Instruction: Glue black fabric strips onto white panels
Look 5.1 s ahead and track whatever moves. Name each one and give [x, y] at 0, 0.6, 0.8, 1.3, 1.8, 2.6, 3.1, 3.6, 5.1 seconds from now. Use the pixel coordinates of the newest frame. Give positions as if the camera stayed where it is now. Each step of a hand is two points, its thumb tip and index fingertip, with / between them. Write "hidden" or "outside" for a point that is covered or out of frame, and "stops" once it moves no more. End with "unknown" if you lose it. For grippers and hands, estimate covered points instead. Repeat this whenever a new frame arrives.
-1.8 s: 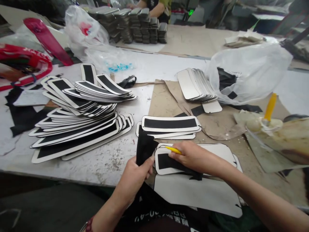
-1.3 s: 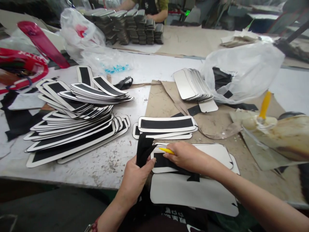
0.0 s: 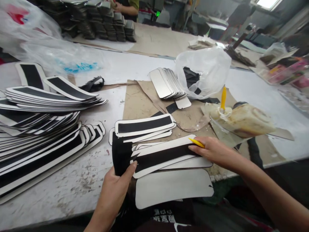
yellow-handled glue brush: [205, 147] [200, 144] [201, 144] [201, 145] [202, 144] [218, 145] [223, 153] [222, 151] [222, 157]
bunch of black fabric strips: [122, 156] [120, 156] [119, 156] [121, 156] [122, 154] [106, 157] [107, 157] [108, 157] hidden
white rounded panel: [165, 156] [163, 155] [162, 156] [164, 157] [162, 157] [164, 158] [161, 161] [171, 155] [161, 158]
left hand: [136, 162]/[132, 168] [140, 159]/[131, 165] [140, 160]/[130, 165] [141, 160]/[132, 166] [139, 163]/[131, 165] [128, 163]/[122, 166] unknown
right hand: [190, 146]/[194, 150] [186, 144]/[191, 144] [186, 144]/[191, 144] [187, 144]/[193, 143] [187, 142]/[193, 143] [200, 140]/[208, 148] [211, 140]/[212, 149] [203, 142]/[211, 152] [208, 142]/[206, 150]

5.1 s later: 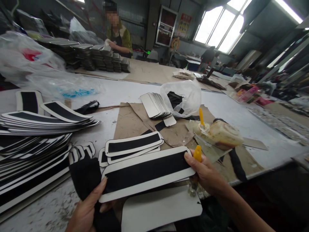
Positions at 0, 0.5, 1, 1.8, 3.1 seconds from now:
yellow-handled glue brush: [196, 166] [195, 158] [185, 146] [187, 153] [188, 151]
bunch of black fabric strips: hidden [93, 174] [89, 164] [83, 165] [88, 173]
single black fabric strip: [147, 172] [153, 165] [146, 155] [145, 160] [146, 166]
white rounded panel: [147, 173] [153, 166] [146, 156] [146, 160] [147, 164]
right hand: [184, 154]/[186, 162] [180, 151]/[184, 161] [171, 143]/[181, 153] [171, 153]/[179, 161] [173, 149]/[181, 159]

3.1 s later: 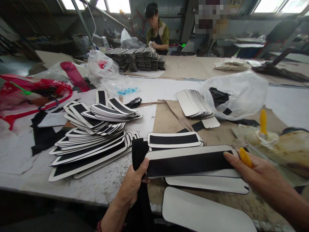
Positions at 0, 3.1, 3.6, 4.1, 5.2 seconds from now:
yellow-handled glue brush: [248, 162] [249, 170] [244, 179] [237, 166] [225, 149]
bunch of black fabric strips: [140, 155] [138, 157] [135, 154] [133, 148] [131, 141]
single black fabric strip: [189, 164] [191, 165] [186, 164] [175, 157] [174, 150]
white rounded panel: [191, 163] [192, 165] [187, 165] [175, 158] [174, 151]
left hand: [149, 158]/[150, 163] [151, 159]/[150, 162] [149, 160]/[150, 159] [149, 152]/[145, 147] [145, 145]/[143, 143]
right hand: [225, 155]/[234, 169] [225, 158]/[233, 176] [226, 152]/[234, 169] [218, 146]/[223, 161] [207, 138]/[208, 149]

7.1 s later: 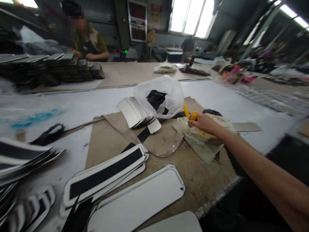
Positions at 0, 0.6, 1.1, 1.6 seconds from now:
yellow-handled glue brush: [194, 117] [171, 153] [123, 226] outside

